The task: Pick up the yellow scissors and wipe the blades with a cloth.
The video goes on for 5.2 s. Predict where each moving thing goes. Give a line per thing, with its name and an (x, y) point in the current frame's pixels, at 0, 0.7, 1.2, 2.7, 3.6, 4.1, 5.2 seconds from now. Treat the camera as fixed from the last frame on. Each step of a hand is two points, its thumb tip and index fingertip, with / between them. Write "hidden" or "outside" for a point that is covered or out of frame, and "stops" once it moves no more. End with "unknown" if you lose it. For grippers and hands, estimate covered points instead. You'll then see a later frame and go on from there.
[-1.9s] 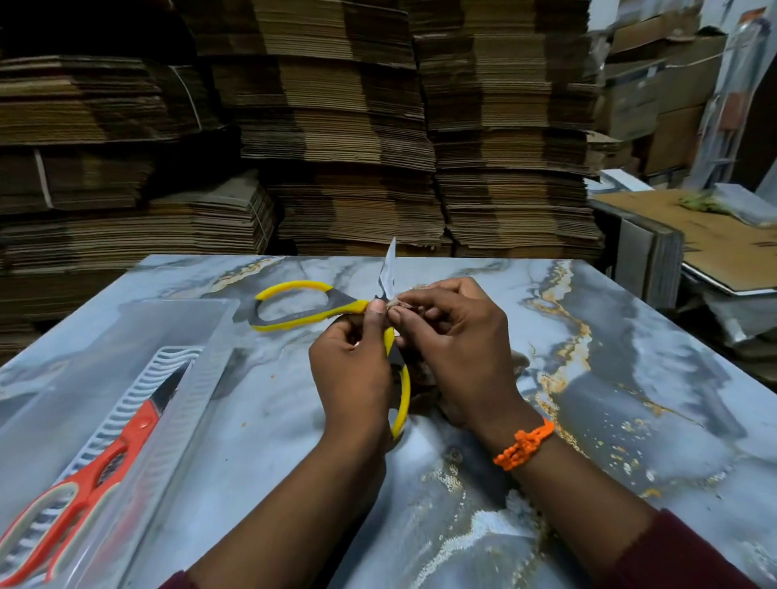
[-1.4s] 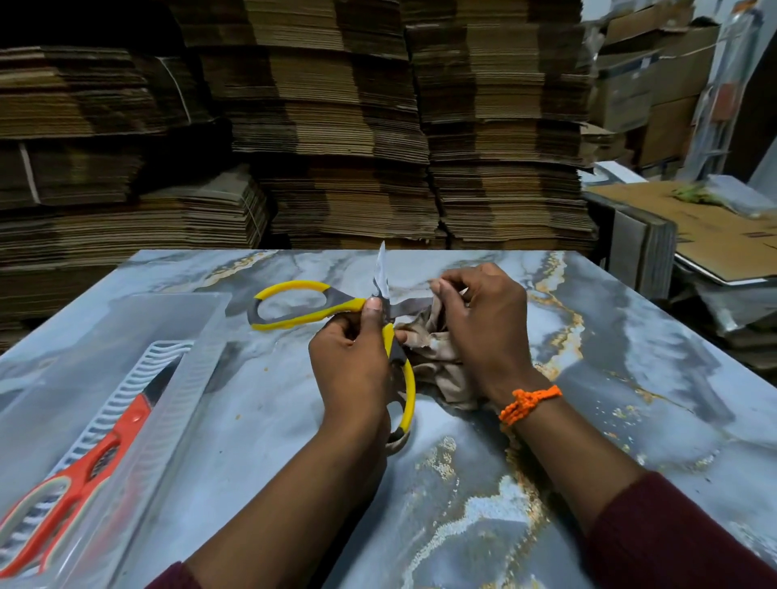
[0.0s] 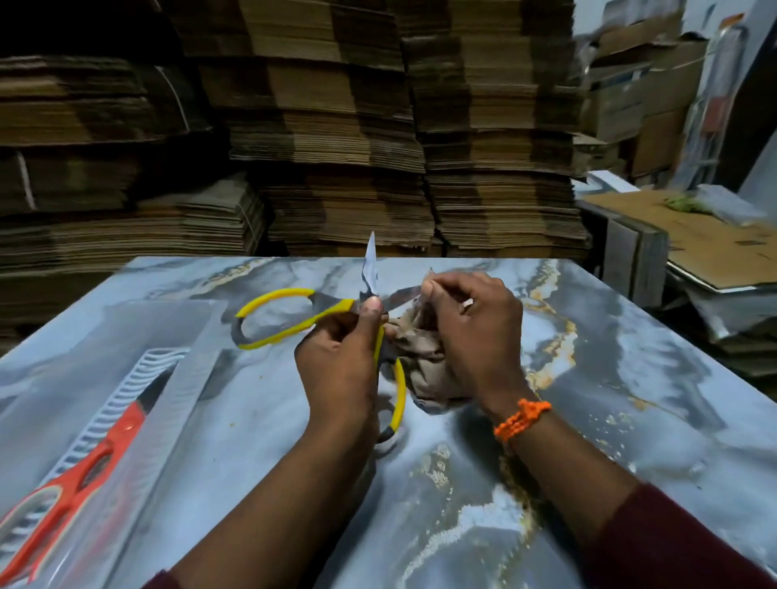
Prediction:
yellow-handled scissors: (365, 305) (364, 300) (380, 300) (382, 293) (380, 309) (395, 320) (390, 322)
beige cloth: (425, 355) (453, 333) (421, 370) (436, 358) (446, 358) (434, 378) (436, 352)
left hand: (373, 299)/(385, 319) (372, 294)/(378, 312) (390, 299)/(394, 301) (383, 292)/(394, 317) (383, 306)/(393, 339) (399, 327)/(413, 339) (392, 328)/(397, 352)
right hand: (434, 285)/(428, 279) (492, 260)/(488, 262) (409, 303)/(399, 298) (447, 302)/(440, 303) (447, 287)/(440, 285) (411, 312)/(407, 302) (416, 302)/(417, 293)

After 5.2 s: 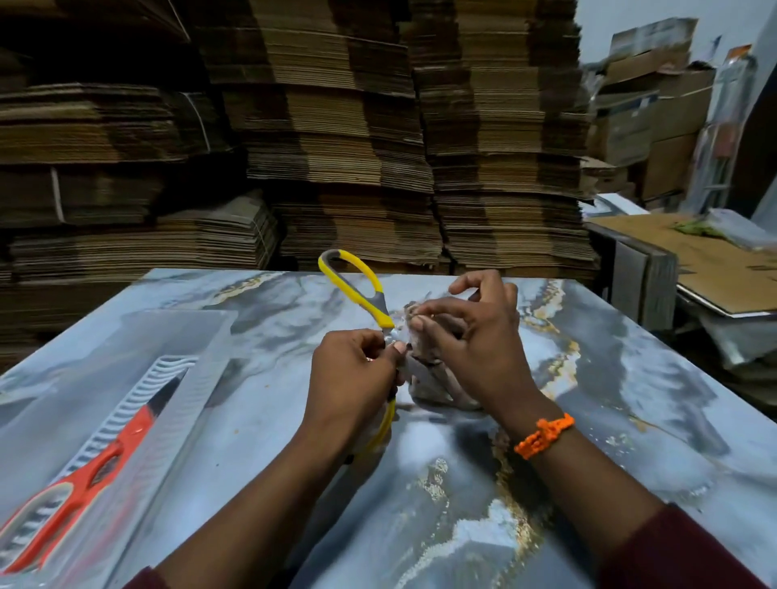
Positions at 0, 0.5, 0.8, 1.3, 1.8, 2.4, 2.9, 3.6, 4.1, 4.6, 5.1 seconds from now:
yellow-handled scissors: (392, 336) (381, 329) (380, 323) (365, 323) (382, 325) (407, 330) (397, 328) (403, 333) (397, 332) (380, 326) (403, 340)
beige cloth: (437, 367) (461, 353) (457, 357) (443, 372) (435, 369) (450, 361) (434, 362) (448, 358) (502, 335) (417, 338) (443, 370)
left hand: (395, 342)/(399, 365) (384, 333)/(391, 355) (386, 326)/(392, 345) (369, 324)/(373, 337) (383, 330)/(388, 341) (405, 339)/(412, 343) (397, 336)/(403, 351) (405, 338)/(409, 356) (397, 339)/(401, 359) (385, 329)/(390, 349) (399, 344)/(406, 366)
right hand: (418, 317)/(419, 309) (493, 288)/(487, 291) (474, 290)/(461, 277) (431, 348)/(447, 343) (435, 329)/(422, 317) (462, 302)/(457, 293) (430, 307)/(427, 292) (455, 301)/(452, 288) (534, 279)/(533, 275) (424, 326)/(408, 299) (444, 305)/(440, 292)

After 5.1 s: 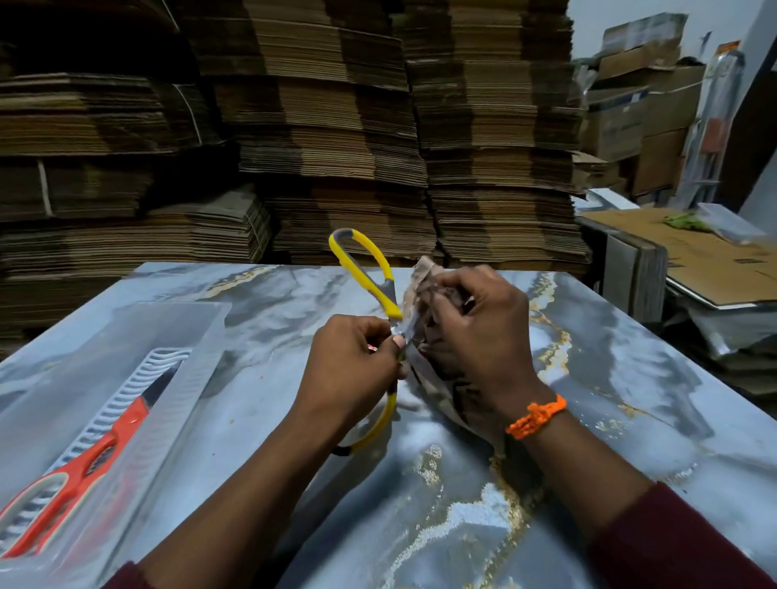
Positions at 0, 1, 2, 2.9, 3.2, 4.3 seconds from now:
yellow-handled scissors: (398, 329) (378, 318) (393, 334) (389, 326) stops
beige cloth: (437, 358) (417, 359) (438, 363) (439, 366) (435, 363) (449, 365)
right hand: (439, 295)/(434, 282) (398, 324)/(393, 308) (432, 301)/(427, 292) (429, 300)/(427, 294) (412, 309)/(409, 302) (444, 301)/(441, 297)

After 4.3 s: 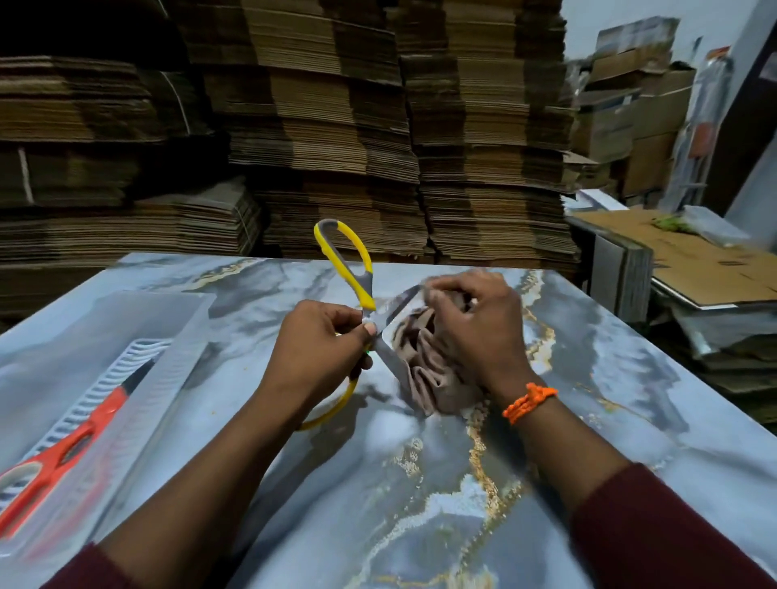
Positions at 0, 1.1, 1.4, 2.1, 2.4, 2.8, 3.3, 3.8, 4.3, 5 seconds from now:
yellow-handled scissors: (370, 321) (332, 260) (301, 266) (348, 290) (358, 291) (361, 292) (360, 295) (339, 288) (358, 295) (364, 299)
beige cloth: (433, 358) (452, 355) (441, 350) (396, 389) (402, 396) (399, 392) (402, 388) (432, 366) (400, 396) (404, 396)
left hand: (369, 323)/(378, 337) (353, 273)/(350, 258) (303, 257)/(314, 273) (354, 288)/(364, 299) (363, 290)/(377, 295) (367, 289)/(381, 300) (365, 293)/(375, 307) (342, 286)/(350, 297) (362, 293)/(370, 298) (367, 297)/(381, 306)
right hand: (429, 295)/(426, 291) (460, 290)/(458, 292) (457, 276)/(456, 271) (372, 300)/(369, 288) (384, 287)/(391, 298) (391, 282)/(400, 295) (396, 282)/(403, 299) (466, 288)/(447, 281) (387, 300)/(384, 283) (387, 291)/(387, 283)

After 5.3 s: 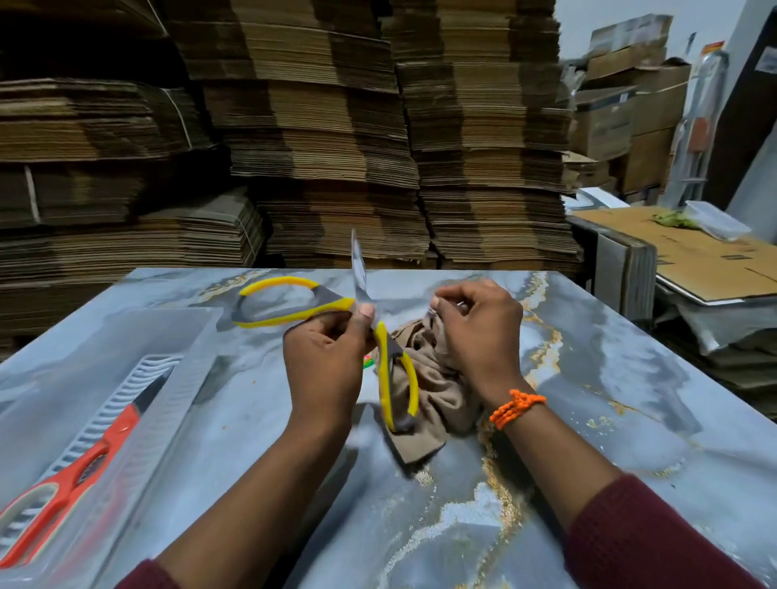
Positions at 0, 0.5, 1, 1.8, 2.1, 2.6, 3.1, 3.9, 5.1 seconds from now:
yellow-handled scissors: (364, 307) (368, 305) (380, 305) (368, 305) (363, 304) (354, 302) (362, 301) (363, 304) (373, 305)
beige cloth: (431, 383) (406, 391) (411, 401) (414, 403) (405, 405) (419, 386) (426, 380) (407, 395) (417, 396)
left hand: (367, 305)/(379, 320) (372, 307)/(383, 307) (385, 303)/(389, 306) (375, 304)/(380, 312) (364, 303)/(373, 315) (352, 300)/(362, 312) (363, 297)/(375, 309) (364, 298)/(375, 313) (371, 300)/(381, 315)
right hand: (437, 298)/(436, 294) (391, 299)/(391, 292) (406, 293)/(403, 291) (399, 305)/(395, 300) (390, 313)/(386, 309) (414, 298)/(415, 293) (425, 294)/(423, 296) (381, 317)/(376, 306) (393, 301)/(391, 301)

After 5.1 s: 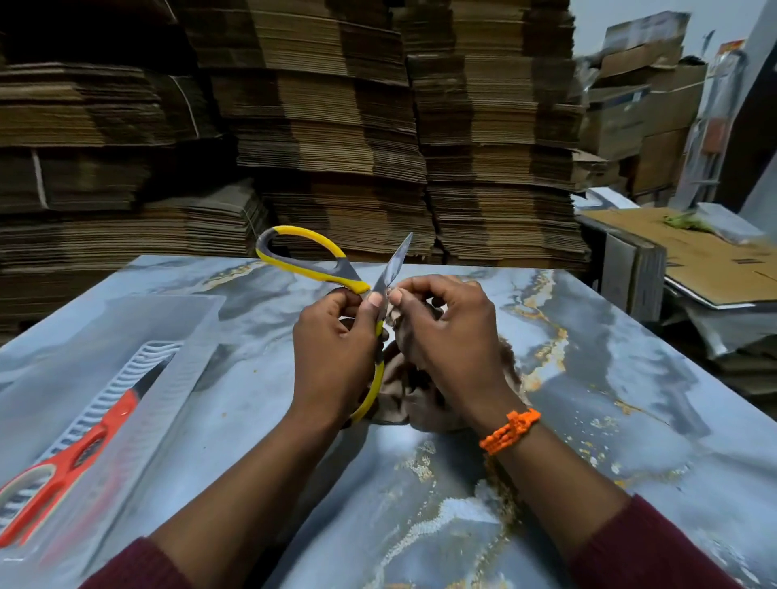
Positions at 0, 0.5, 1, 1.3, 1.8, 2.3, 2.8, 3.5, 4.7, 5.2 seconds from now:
yellow-handled scissors: (376, 295) (362, 301) (325, 282) (353, 288) (353, 294) (350, 298) (357, 303) (383, 314) (391, 319) (374, 311)
beige cloth: (419, 389) (421, 394) (441, 358) (408, 384) (446, 361) (428, 374) (422, 370) (426, 381) (473, 341) (449, 360)
left hand: (375, 290)/(384, 306) (360, 298)/(371, 315) (321, 276)/(334, 294) (349, 281)/(362, 305) (349, 289)/(363, 311) (349, 295)/(360, 314) (354, 300)/(364, 323) (391, 318)/(393, 336) (394, 318)/(396, 342) (375, 313)/(379, 331)
right hand: (397, 292)/(395, 292) (391, 317)/(381, 300) (462, 291)/(457, 280) (387, 308)/(382, 294) (469, 280)/(463, 270) (430, 339)/(419, 335) (418, 315)/(415, 313) (401, 317)/(395, 301) (509, 263)/(509, 262) (431, 313)/(446, 294)

